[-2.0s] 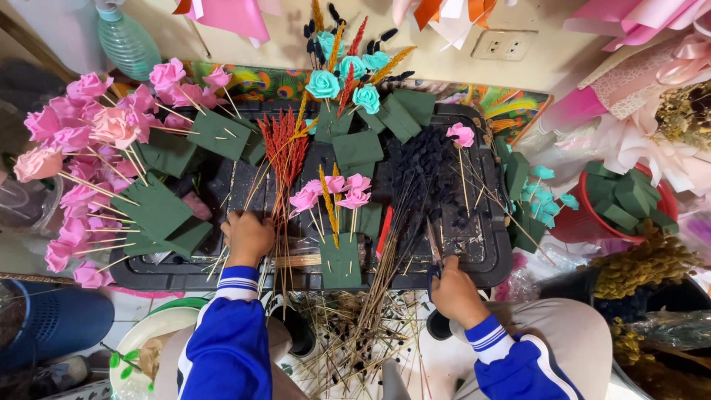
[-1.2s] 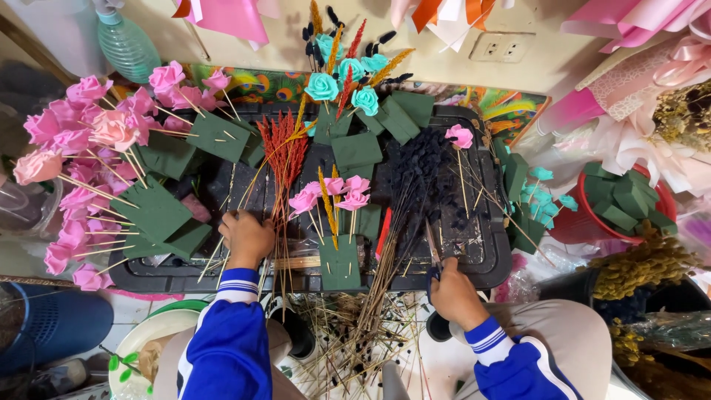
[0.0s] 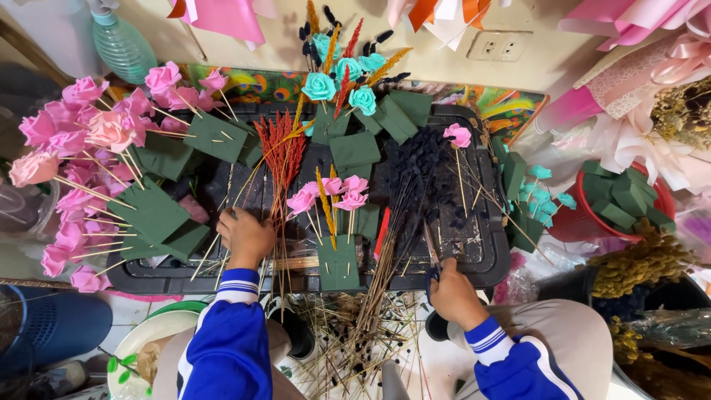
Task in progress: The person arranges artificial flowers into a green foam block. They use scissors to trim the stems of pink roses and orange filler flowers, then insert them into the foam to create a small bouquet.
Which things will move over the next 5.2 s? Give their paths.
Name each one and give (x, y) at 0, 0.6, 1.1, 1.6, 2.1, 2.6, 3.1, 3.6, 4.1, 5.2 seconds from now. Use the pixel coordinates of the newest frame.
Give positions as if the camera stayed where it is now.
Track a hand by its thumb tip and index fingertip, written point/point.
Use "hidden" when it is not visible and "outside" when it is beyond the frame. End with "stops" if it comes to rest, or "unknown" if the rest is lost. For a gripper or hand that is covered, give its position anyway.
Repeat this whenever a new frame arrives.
red-orange dried filler stem: hidden hidden hidden hidden hidden hidden hidden (232, 124) (237, 117) (328, 146)
yellow dried filler stem: (288, 138) (288, 138) (288, 139) (287, 140) (289, 139) (293, 141) (295, 132) (258, 106) (276, 130) (276, 130)
left hand: (270, 222)/(234, 210) (270, 222)/(235, 210) (271, 222)/(235, 210) (270, 222)/(235, 211) (273, 222)/(245, 217) (279, 220)/(267, 215) (254, 209)/(252, 208) (233, 219)/(223, 215) (240, 208)/(235, 199) (329, 269)/(334, 261)

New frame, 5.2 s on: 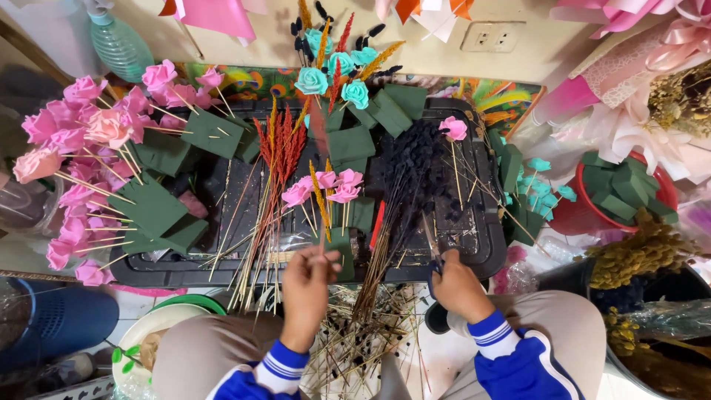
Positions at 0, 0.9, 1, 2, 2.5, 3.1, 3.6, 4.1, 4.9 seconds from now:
scissors with dark handles: (434, 248) (406, 280) (405, 281) (387, 279) (452, 253) (441, 245) (429, 237) stops
green foam block with five pink roses: (334, 237) (334, 237) (334, 237) (334, 237) (334, 237) (334, 240) (335, 239) (321, 228) (342, 232)
red-orange dried filler stem: (320, 139) (365, 172) (366, 173) (375, 193) (378, 190) (378, 190) (378, 190) (374, 191) (414, 158)
left hand: (322, 259)/(327, 252) (348, 297)/(352, 291) (347, 297)/(351, 292) (352, 296)/(355, 291) (286, 240)/(269, 226) (331, 251)/(310, 243) (330, 252)/(318, 248) (314, 240)/(304, 237) (343, 246)/(334, 236)
right hand: (434, 274)/(442, 263) (399, 303)/(405, 284) (398, 300)/(403, 288) (384, 293)/(393, 292) (451, 268)/(467, 261) (402, 238)/(409, 236) (363, 239)/(384, 224) (377, 232)/(388, 227) (388, 225)/(386, 219)

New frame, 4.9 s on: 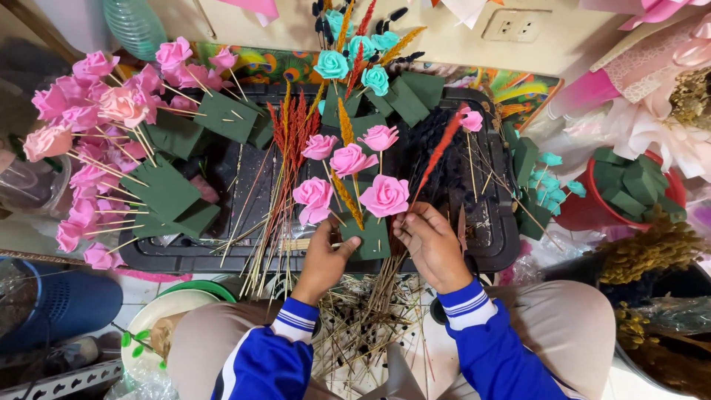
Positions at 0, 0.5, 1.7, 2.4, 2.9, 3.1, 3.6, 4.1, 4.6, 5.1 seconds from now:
green foam block with five pink roses: (360, 222) (379, 226) (384, 230) (381, 232) (382, 234) (382, 234) stops
red-orange dried filler stem: (441, 149) (448, 154) (449, 160) (450, 186) (446, 178) (451, 192) (449, 198) (461, 183) (446, 194) (442, 211)
left hand: (361, 237)/(351, 226) (373, 244)/(362, 224) (371, 253)/(366, 235) (376, 251)/(367, 232) (376, 249)/(366, 228) (376, 249)/(365, 228) (378, 250)/(366, 229) stops
right hand: (407, 216)/(405, 211) (407, 220)/(407, 217) (400, 247)/(405, 236) (399, 255)/(407, 238) (401, 256)/(409, 238) (401, 256)/(411, 238) (405, 246)/(411, 236) (419, 233)/(424, 223) (411, 251)/(417, 237) (409, 257)/(421, 245)

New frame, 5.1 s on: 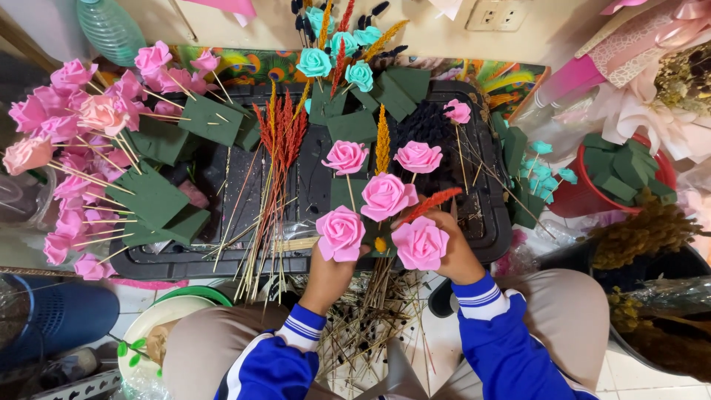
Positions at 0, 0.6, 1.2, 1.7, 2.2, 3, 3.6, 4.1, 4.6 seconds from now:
scissors with dark handles: (454, 212) (454, 212) (454, 212) (454, 212) (450, 236) (463, 230) (477, 217) (440, 245) (407, 255)
green foam block with five pink roses: (378, 231) (373, 234) (363, 225) (348, 219) (339, 222) stops
red-orange dried filler stem: (430, 204) (431, 204) (395, 158) (376, 143) (345, 148) stops
red-orange dried filler stem: hidden hidden hidden hidden hidden hidden (191, 93) (369, 160) (360, 165)
left hand: (372, 248)/(360, 228) (366, 246)/(355, 227) (366, 239)/(355, 219) (339, 230)/(330, 221) (260, 197)/(251, 189) (250, 194)/(248, 193) (245, 224)/(259, 227) (361, 262)/(361, 257) (352, 260)/(354, 258)
right hand: (397, 253)/(409, 240) (406, 260)/(419, 241) (403, 218)/(404, 215) (459, 246)/(466, 238) (440, 255)/(460, 243) (446, 253)/(465, 235) (463, 247)/(476, 223) (428, 261)/(428, 250) (399, 266)/(398, 256)

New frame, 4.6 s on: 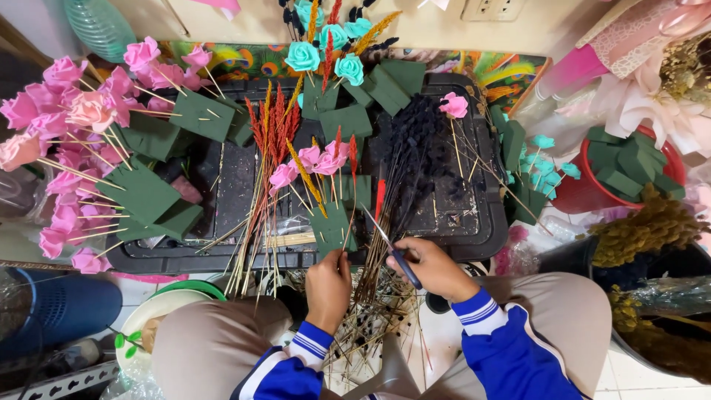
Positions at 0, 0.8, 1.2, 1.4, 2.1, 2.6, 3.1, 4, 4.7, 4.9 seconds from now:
scissors with dark handles: (393, 251) (386, 251) (385, 253) (386, 254) (448, 215) (446, 217) (438, 224) stops
red-orange dried filler stem: (353, 160) (351, 155) (353, 156) (350, 158) (377, 171) (377, 171) (375, 169) (380, 147) (244, 178) (223, 190)
left hand: (343, 256)/(345, 254) (341, 257)/(343, 255) (345, 258)/(347, 257) (346, 259)/(349, 257) (279, 231)/(281, 230) (349, 296)/(351, 287) (354, 294)/(352, 282) (334, 272)/(335, 259) (281, 230)/(280, 219) (264, 225)/(267, 221)
right hand: (389, 262)/(389, 251) (386, 265)/(384, 255) (384, 266)/(384, 255) (383, 264)/(382, 254) (445, 231)/(463, 223) (444, 232)/(456, 236) (378, 194)/(382, 200) (374, 177)/(377, 182) (341, 215)/(358, 201) (338, 220)/(349, 211)

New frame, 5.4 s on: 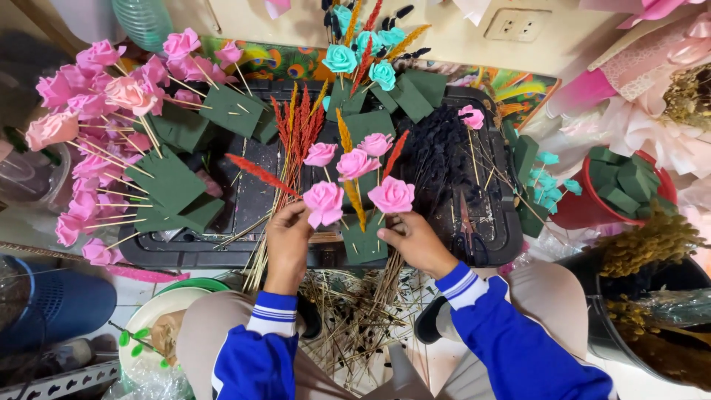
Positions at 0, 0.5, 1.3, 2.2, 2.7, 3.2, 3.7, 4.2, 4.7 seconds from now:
green foam block with five pink roses: (362, 224) (370, 233) (370, 232) (372, 232) (371, 231) (370, 232) (370, 233) (377, 225) (384, 232)
red-orange dried filler stem: (394, 154) (407, 173) (406, 171) (415, 178) (407, 167) (407, 166) (407, 166) (423, 158) (431, 172)
red-orange dried filler stem: (263, 176) (320, 183) (314, 178) (335, 183) (333, 175) (326, 175) (323, 177) (335, 158) (330, 172)
left hand: (319, 204)/(317, 199) (360, 226)/(354, 218) (355, 225)/(354, 218) (360, 222)/(357, 218) (357, 228)/(356, 217) (357, 228)/(357, 220) (356, 227)/(356, 218) (356, 256)/(349, 213) (376, 249)/(378, 227)
right hand: (378, 231)/(379, 220) (385, 236)/(390, 227) (382, 237)/(384, 230) (383, 239)/(394, 211) (385, 239)/(387, 223) (390, 241)/(391, 230) (393, 242)/(393, 232) (387, 229)/(391, 210) (409, 226)/(416, 211)

